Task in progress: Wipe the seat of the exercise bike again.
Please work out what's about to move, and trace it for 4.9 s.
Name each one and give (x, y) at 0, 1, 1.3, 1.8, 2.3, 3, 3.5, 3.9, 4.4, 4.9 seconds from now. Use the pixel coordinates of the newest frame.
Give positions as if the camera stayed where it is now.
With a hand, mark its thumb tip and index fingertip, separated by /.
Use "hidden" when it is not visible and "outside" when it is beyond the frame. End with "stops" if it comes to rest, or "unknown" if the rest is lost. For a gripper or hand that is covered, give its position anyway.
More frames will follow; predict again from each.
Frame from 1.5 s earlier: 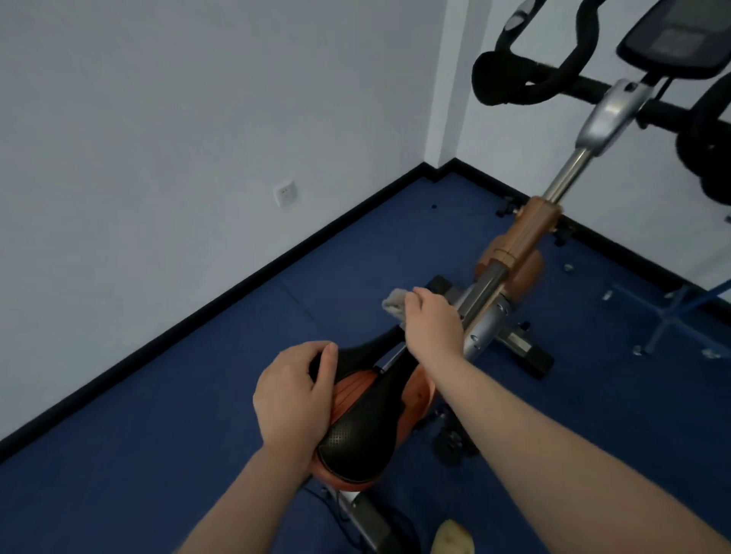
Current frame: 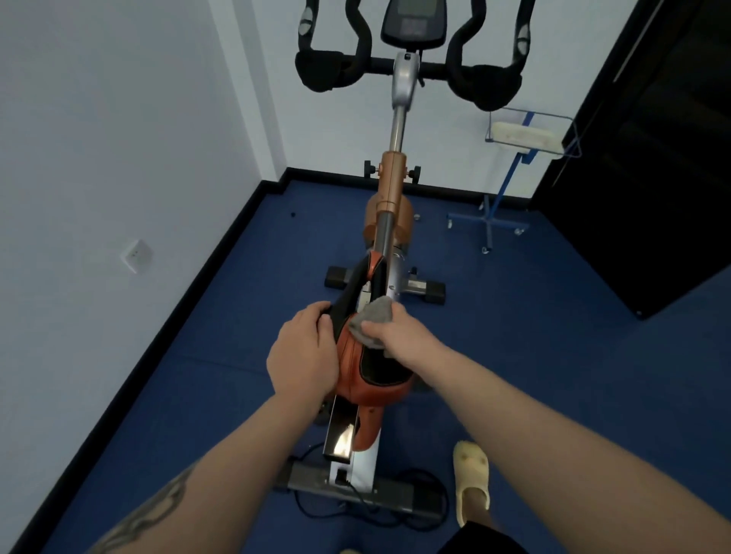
grey cleaning cloth: (371, 319) (405, 345) (398, 367) (382, 339) (378, 320) (374, 273) (358, 310) (362, 302) (361, 278) (318, 318)
left hand: (320, 315)/(325, 302) (325, 318)/(328, 302) (324, 317)/(327, 301) (316, 318)/(322, 301) (317, 320)/(324, 304) (311, 327)/(322, 307) (300, 333)/(289, 334) (315, 341)/(281, 340) (328, 341)/(279, 350) (385, 342)/(294, 383)
right hand: (359, 322)/(384, 301) (402, 344)/(405, 343) (377, 365)/(414, 342) (373, 338)/(403, 305) (371, 319)/(388, 320) (367, 273)/(385, 253) (345, 291)/(323, 304) (354, 289)/(335, 293) (350, 265)/(353, 277) (307, 305)/(314, 313)

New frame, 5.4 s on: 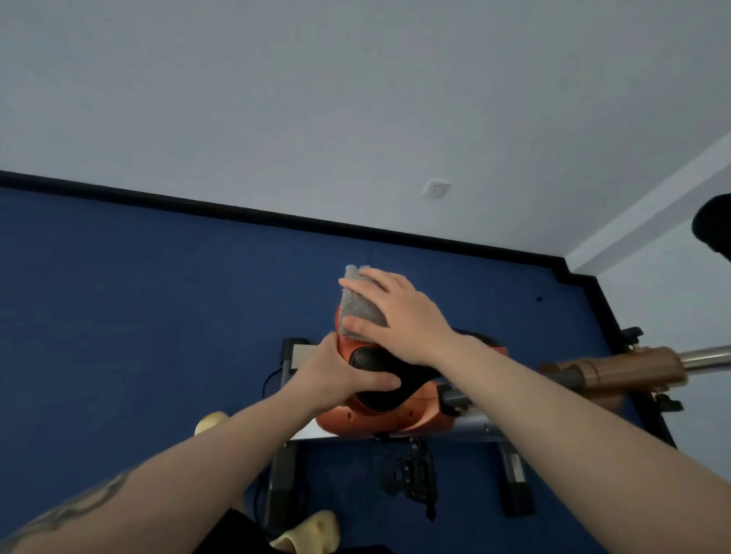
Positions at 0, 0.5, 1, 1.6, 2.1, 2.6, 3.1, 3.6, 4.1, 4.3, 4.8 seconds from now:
grey cleaning cloth: (360, 302) (344, 289) (365, 289) (419, 318) (380, 289) (392, 297) (445, 328) (457, 328) (470, 338) (469, 345) (491, 354)
left hand: (397, 387)/(372, 346) (398, 382)/(374, 358) (399, 384)/(348, 320) (395, 386)/(347, 285) (376, 380)/(363, 282) (382, 281)/(398, 283) (414, 282)/(415, 306) stops
right hand: (343, 317)/(339, 281) (333, 284)/(344, 302) (349, 301)/(344, 277) (418, 296)/(412, 297) (380, 272)/(373, 289) (389, 294)/(394, 288) (453, 320)/(455, 319) (485, 316)/(478, 325) (490, 339)/(521, 348) (487, 351)/(509, 356) (506, 358)/(545, 366)

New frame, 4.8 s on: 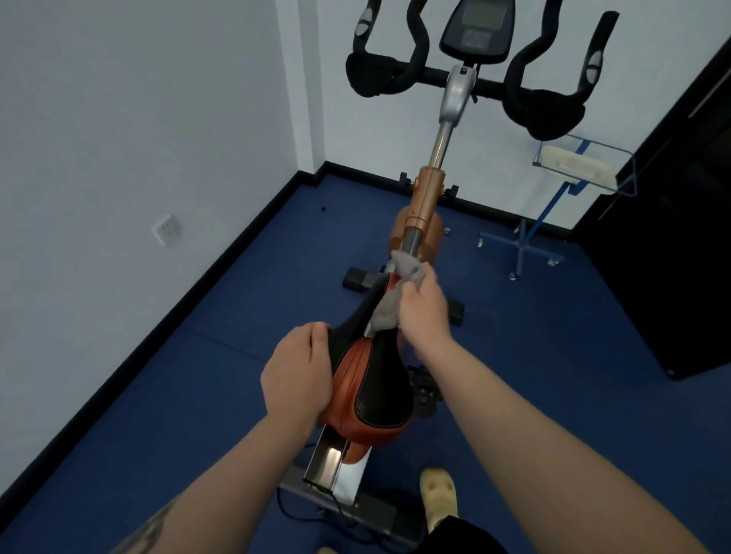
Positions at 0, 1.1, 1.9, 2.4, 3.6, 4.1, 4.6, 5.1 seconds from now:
grey cleaning cloth: (397, 289) (385, 281) (371, 322) (344, 337) (294, 388) (335, 346) (360, 312) (376, 294)
left hand: (312, 323)/(329, 331) (306, 325)/(322, 331) (352, 364)/(290, 350) (396, 374)/(273, 384) (401, 385)/(347, 389) (403, 390)/(281, 355) (337, 331)/(344, 320) (330, 335)/(338, 318)
right hand: (408, 281)/(422, 256) (352, 304)/(330, 296) (342, 309)/(356, 317) (308, 324)/(337, 337) (264, 383)/(290, 392) (319, 338)/(313, 337) (351, 290)/(362, 305) (384, 280)/(398, 259)

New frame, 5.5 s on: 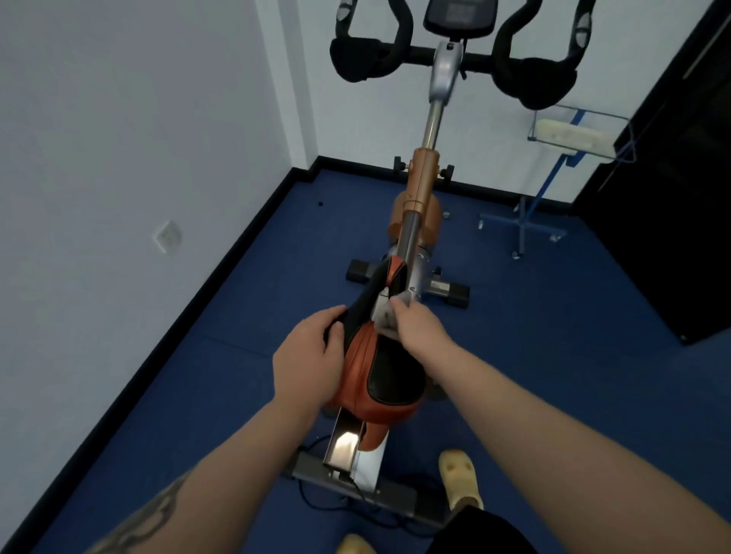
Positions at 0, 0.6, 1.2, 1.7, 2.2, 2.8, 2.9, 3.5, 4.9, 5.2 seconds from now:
grey cleaning cloth: (394, 312) (399, 375) (402, 337) (384, 313) (372, 295) (344, 335) (338, 340) (330, 403) (338, 317) (319, 384)
left hand: (333, 323)/(341, 305) (333, 321)/(343, 305) (334, 321)/(342, 305) (335, 323)/(342, 307) (328, 326)/(337, 314) (391, 348)/(291, 356) (396, 353)/(293, 373) (415, 363)/(365, 373) (413, 362)/(302, 384) (416, 363)/(320, 364)
right hand: (397, 297)/(397, 314) (389, 376)/(422, 335) (409, 312)/(397, 329) (369, 314)/(407, 290) (360, 284)/(359, 294) (320, 325)/(313, 331) (309, 331)/(291, 343) (321, 421)/(320, 419) (322, 310)/(333, 329) (281, 374)/(281, 383)

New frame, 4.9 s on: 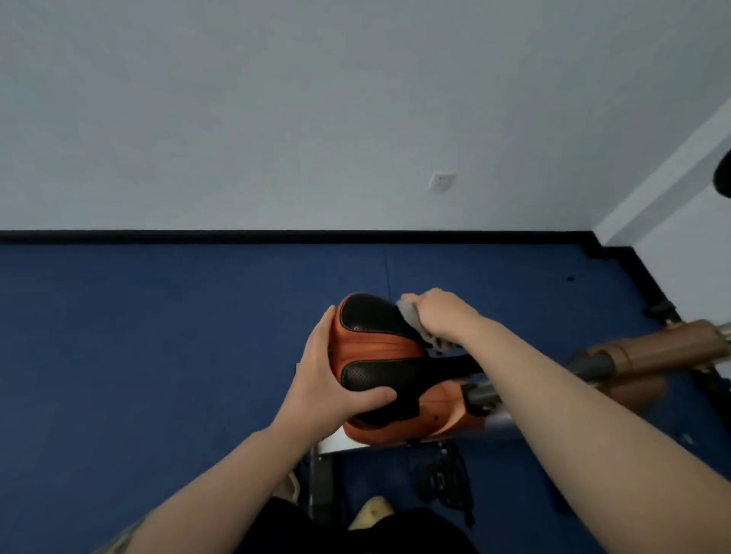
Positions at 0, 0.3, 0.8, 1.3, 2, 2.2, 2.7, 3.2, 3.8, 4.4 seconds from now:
grey cleaning cloth: (416, 319) (345, 323) (372, 318) (459, 338) (426, 374) (438, 361) (407, 367) (423, 352) (365, 385) (403, 399)
left hand: (393, 397)/(336, 306) (392, 399)/(352, 308) (345, 298)/(357, 296) (410, 312)/(423, 317) (411, 310)/(421, 315) (409, 309)/(417, 314) (408, 307)/(411, 315) (404, 303)/(417, 312) (404, 306)/(428, 316) (405, 306)/(429, 314)
right hand: (413, 299)/(405, 320) (336, 286)/(335, 295) (372, 289)/(372, 291) (468, 311)/(460, 339) (435, 362)/(442, 388) (449, 345)/(459, 377) (393, 344)/(453, 378) (408, 341)/(460, 368) (368, 373)/(394, 398) (413, 408)/(420, 415)

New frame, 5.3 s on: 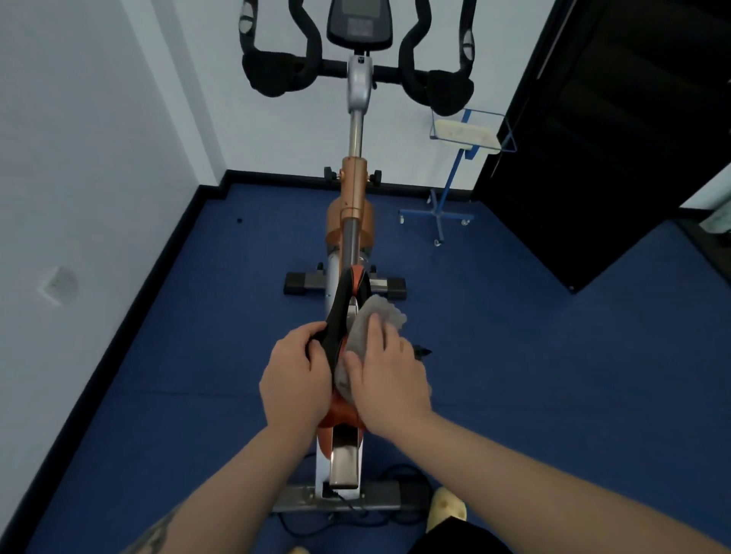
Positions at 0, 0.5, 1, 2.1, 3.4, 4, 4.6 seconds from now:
grey cleaning cloth: (368, 331) (372, 345) (367, 350) (368, 338) (357, 319) (337, 302) (339, 318)
left hand: (310, 339)/(325, 322) (310, 339)/(323, 321) (311, 340)/(323, 321) (309, 339)/(325, 321) (288, 370)/(293, 352) (293, 369)/(300, 349) (312, 380)/(271, 400)
right hand: (349, 348)/(378, 314) (377, 327)/(384, 340) (360, 349)/(390, 320) (364, 335)/(387, 326) (351, 317)/(371, 290) (324, 280)/(330, 289) (320, 311)/(318, 315)

